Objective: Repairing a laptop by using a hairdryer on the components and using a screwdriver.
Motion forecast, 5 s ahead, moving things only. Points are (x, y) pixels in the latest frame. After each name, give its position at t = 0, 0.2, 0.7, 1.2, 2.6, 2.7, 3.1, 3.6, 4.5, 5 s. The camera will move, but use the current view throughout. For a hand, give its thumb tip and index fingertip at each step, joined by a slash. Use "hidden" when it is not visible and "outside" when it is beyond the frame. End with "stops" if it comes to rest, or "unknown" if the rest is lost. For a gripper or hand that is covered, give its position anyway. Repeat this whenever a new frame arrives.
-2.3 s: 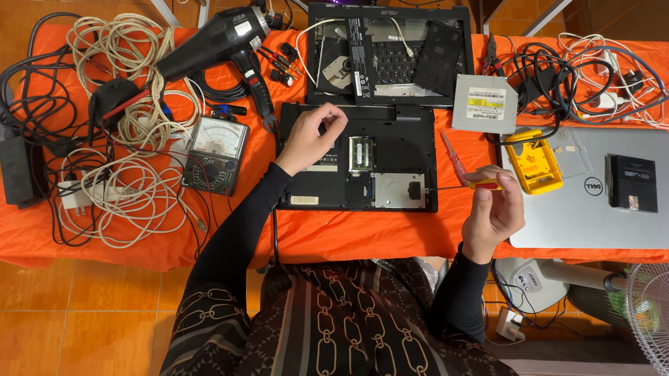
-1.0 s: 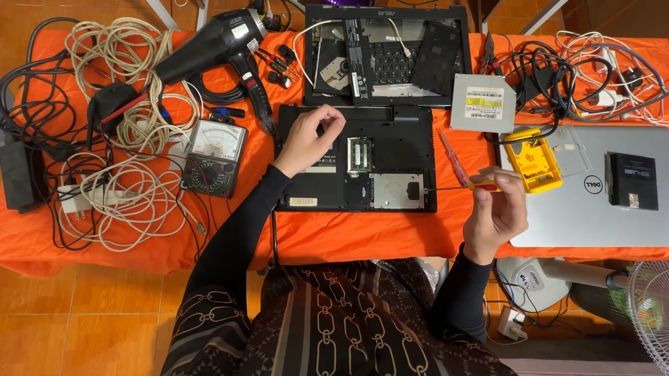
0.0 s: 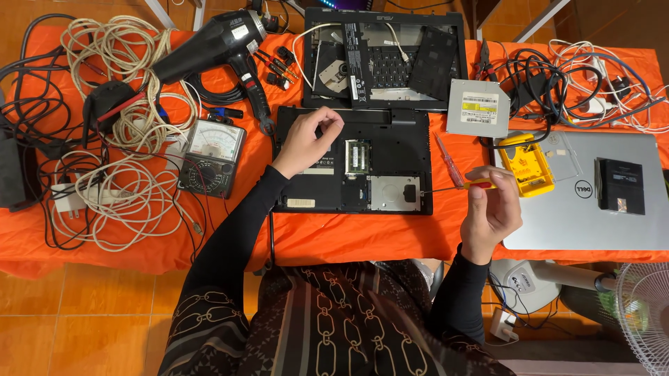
yellow and red screwdriver: (469, 185) (471, 186) (511, 184) (614, 228) hidden hidden (584, 232) (568, 210) (569, 205) (591, 206)
left hand: (340, 124)/(338, 123) (341, 124)/(339, 123) (335, 124)/(334, 126) (326, 125)/(323, 127) (317, 116)/(312, 119) (316, 114)/(312, 116) (323, 111)/(318, 112) (317, 114)/(314, 116) (322, 115)/(319, 116) (341, 118)/(340, 120)
right hand: (472, 185)/(490, 172) (471, 183)/(489, 173) (517, 186)/(536, 167) (637, 248)/(630, 238) unknown

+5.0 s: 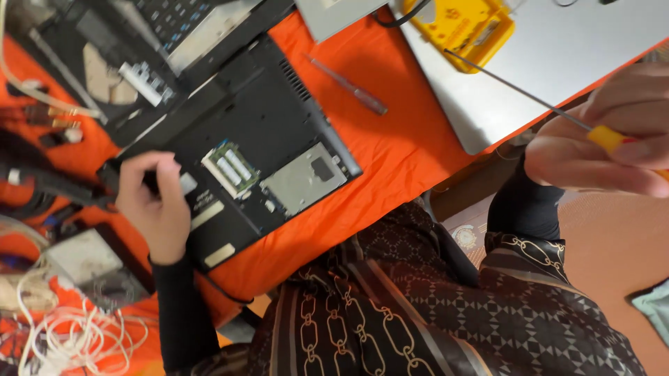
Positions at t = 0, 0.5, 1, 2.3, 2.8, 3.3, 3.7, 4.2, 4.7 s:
yellow and red screwdriver: (600, 136) (474, 175) (358, 211) (332, 192) (227, 222) (245, 249) (241, 242) (237, 233) (235, 217)
left hand: (165, 161)/(168, 162) (180, 156)/(180, 162) (158, 149)/(169, 165) (165, 146)/(183, 168) (126, 171)/(138, 161) (123, 176)/(137, 164) (133, 175)/(144, 165) (132, 172)/(114, 157) (138, 159)/(102, 152)

